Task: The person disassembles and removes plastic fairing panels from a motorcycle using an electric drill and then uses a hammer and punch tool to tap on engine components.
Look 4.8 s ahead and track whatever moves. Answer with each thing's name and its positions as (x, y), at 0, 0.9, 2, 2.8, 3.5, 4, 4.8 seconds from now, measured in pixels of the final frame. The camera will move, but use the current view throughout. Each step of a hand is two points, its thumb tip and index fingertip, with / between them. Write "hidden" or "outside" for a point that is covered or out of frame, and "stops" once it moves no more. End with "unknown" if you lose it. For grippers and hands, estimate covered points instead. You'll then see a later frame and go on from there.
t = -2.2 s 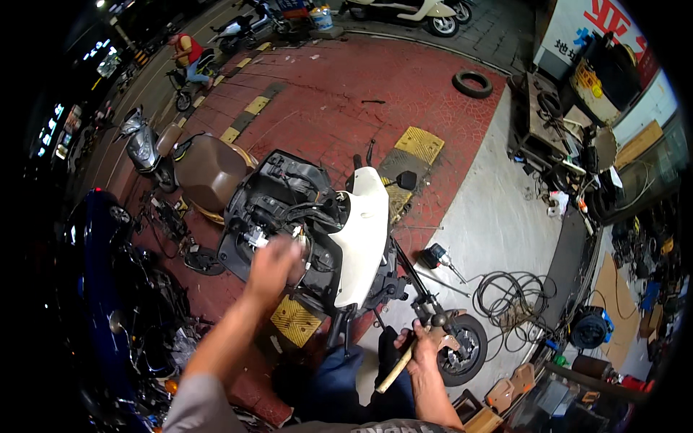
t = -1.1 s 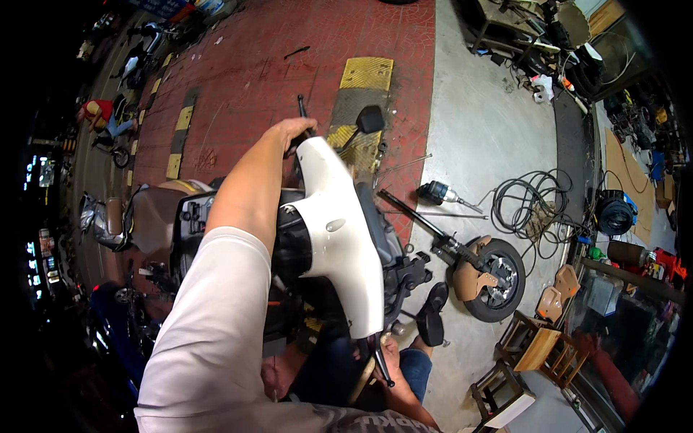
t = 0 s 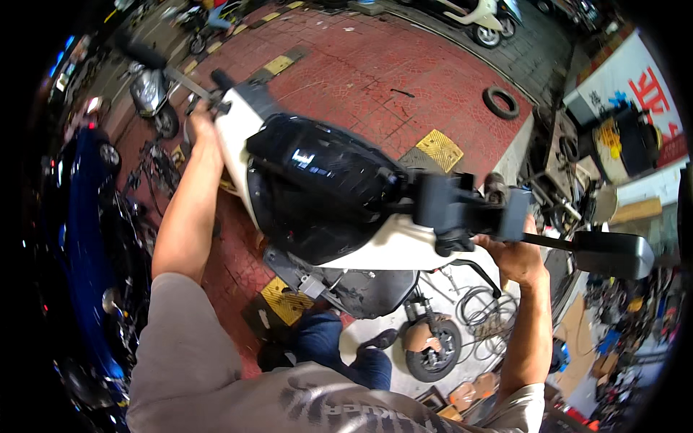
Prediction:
ball-peen hammer with wooden handle: (494, 195) (461, 254) hidden (240, 137) (158, 32) (474, 341) (400, 364)
scooter handlebar assembly with white cover: (330, 200) (372, 154) (409, 138) (277, 175) (232, 205) (245, 204) (285, 228)
left hand: (209, 94)/(220, 95) (194, 42)/(207, 37) (152, 91)/(165, 82) (232, 174)/(244, 170) (217, 183)/(229, 187) (228, 231)/(232, 239) (319, 326)/(314, 324)
right hand: (479, 244)/(488, 232) (485, 218)/(486, 207) (487, 223)/(498, 206) (326, 120)/(328, 91) (161, 107)/(201, 88) (479, 315)/(475, 324) (401, 356)/(398, 356)

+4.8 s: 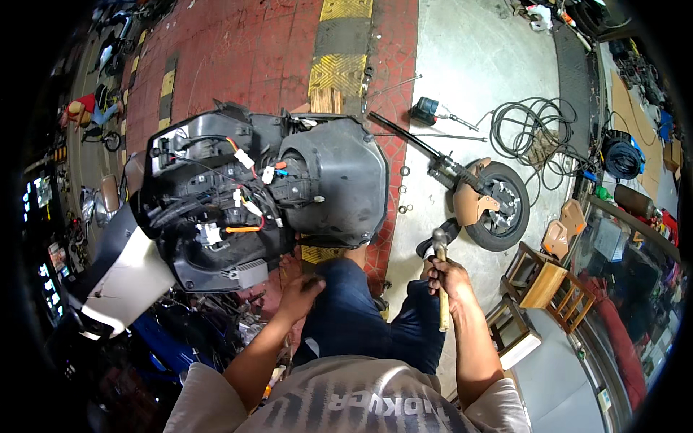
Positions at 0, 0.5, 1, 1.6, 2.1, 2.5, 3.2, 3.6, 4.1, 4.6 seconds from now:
ball-peen hammer with wooden handle: (442, 271) (437, 214) (432, 203) (429, 203) (432, 201) stops
left hand: (320, 284)/(319, 282) (320, 249)/(297, 239) (274, 289)/(265, 280) (290, 252)/(268, 250) (294, 252)/(277, 244) (318, 231)/(309, 226) (326, 209)/(321, 203) (326, 210)/(322, 204) (352, 219)/(353, 217) (375, 216)/(372, 213)
right hand: (437, 261)/(434, 262) (435, 220)/(436, 211) (435, 215)/(435, 202) (433, 211)/(436, 201) (432, 209)/(435, 201) (436, 207)/(442, 195) (385, 227)/(362, 221) (389, 209)/(378, 184) (371, 212)/(365, 192) (369, 212)/(362, 192)

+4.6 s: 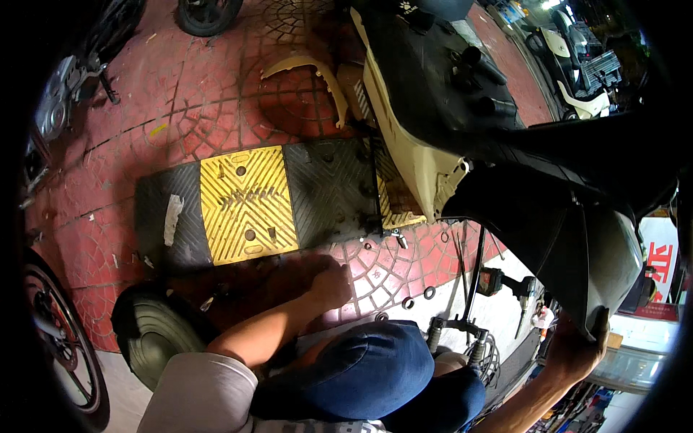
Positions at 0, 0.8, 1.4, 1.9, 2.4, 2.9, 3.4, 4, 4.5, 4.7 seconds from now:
blue cordless impact driver: (505, 284) (505, 284) (505, 284) (505, 284) (505, 284) (505, 284) (508, 282) (480, 298) (435, 301) (449, 297)
long metal socket extension: (540, 328) (540, 328) (540, 328) (522, 339) (448, 284) (444, 302) stops
left hand: (346, 284)/(341, 276) (341, 256)/(324, 256) (226, 230)/(217, 238) unknown
right hand: (607, 319)/(600, 295) (605, 326)/(602, 309) (532, 320)/(537, 320) (508, 332)/(507, 334) (441, 287)/(443, 283) (476, 284)/(478, 286) (515, 287)/(523, 284) (485, 313)/(488, 294) (443, 314)/(431, 293) (437, 305)/(461, 272)

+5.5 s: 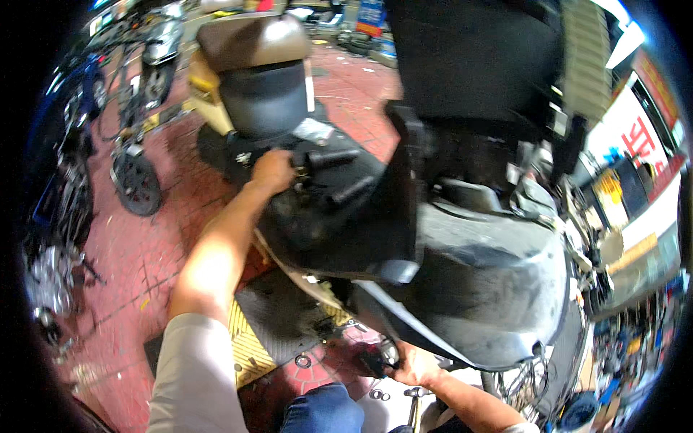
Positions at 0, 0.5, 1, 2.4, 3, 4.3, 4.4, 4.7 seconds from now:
blue cordless impact driver: (384, 358) (387, 354) (391, 358) (379, 376) (367, 391) (427, 374) (428, 372) (383, 391)
long screwdriver bit: hidden hidden (214, 247) (312, 333) (314, 348) (398, 322) (399, 319) (367, 327)
left hand: (289, 169)/(288, 161) (263, 128)/(257, 127) (200, 219)/(209, 229) (283, 304)/(293, 309) (292, 318)/(300, 324) (400, 322)/(401, 327) (399, 320)/(399, 325) (351, 313)/(364, 308)
right hand: (385, 371)/(389, 344) (381, 367)/(388, 337) (382, 374)/(414, 343) (359, 386)/(367, 371) (352, 408)/(359, 387) (382, 395)/(385, 382) (381, 395)/(384, 382) (371, 411)/(381, 389)

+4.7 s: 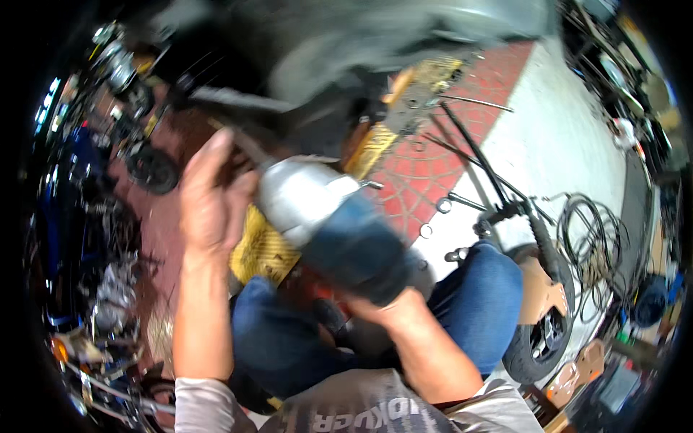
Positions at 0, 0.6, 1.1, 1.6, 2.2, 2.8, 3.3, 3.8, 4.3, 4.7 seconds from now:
blue cordless impact driver: (336, 238) (319, 236) (391, 222) (378, 227) (394, 222) (412, 230) (433, 212) (392, 192) (402, 196) (404, 201)
long screwdriver bit: (244, 143) (231, 144) (328, 106) (371, 85) (417, 88) (445, 108) (334, 91) (266, 107) (281, 107) (281, 111)
left hand: (218, 133)/(244, 126) (281, 154)/(302, 147) (287, 155)/(313, 135) (296, 161)/(317, 144) (311, 163)/(337, 149) (331, 162)/(346, 152) (310, 154)/(324, 160) (214, 100)/(226, 84) (221, 97)/(233, 84) (223, 109)/(221, 101)
right hand: (313, 265)/(318, 231) (314, 251)/(323, 218) (353, 231)/(374, 202) (369, 240)/(392, 212) (411, 241)/(405, 208) (405, 248)/(425, 220) (396, 226)/(420, 186) (350, 209)/(358, 201) (363, 218)/(367, 189) (362, 221)/(367, 188)

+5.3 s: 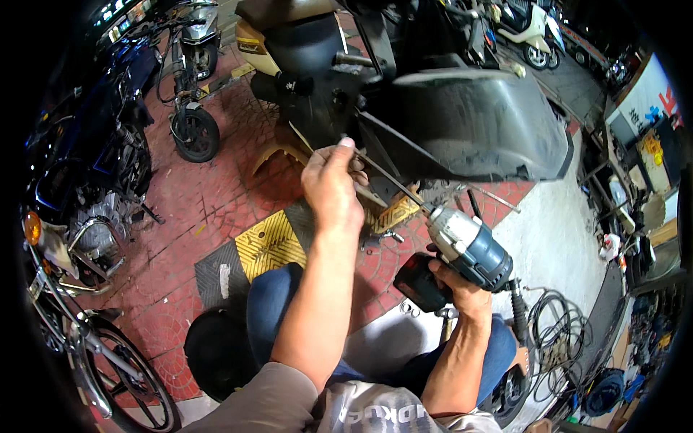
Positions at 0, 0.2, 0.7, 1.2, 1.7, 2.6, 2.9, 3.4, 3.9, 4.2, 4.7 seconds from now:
blue cordless impact driver: (460, 257) (445, 258) (422, 271) (415, 271) (401, 264) (409, 263) (410, 262) (418, 267) (442, 265) (471, 256) (441, 232)
long screwdriver bit: (388, 176) (381, 189) (379, 213) (400, 215) (392, 212) (393, 208) (401, 212) (405, 213) (435, 209) (469, 197) (445, 180)
left hand: (346, 141)/(346, 147) (340, 154)/(348, 154) (338, 182)/(344, 179) (379, 198)/(382, 198) (377, 195)/(381, 196) (375, 191)/(380, 196) (374, 182)/(385, 196) (381, 189)/(390, 196) (411, 168)/(415, 174) (419, 164)/(430, 172) (433, 175)/(430, 191)
right hand: (433, 267)/(439, 244) (421, 271)/(427, 253) (409, 271)/(409, 263) (412, 261)/(409, 260) (397, 256)/(393, 253) (400, 255)/(401, 256) (403, 254)/(404, 255) (408, 258)/(409, 258) (433, 257)/(433, 255) (465, 244)/(463, 244) (441, 218)/(440, 220)

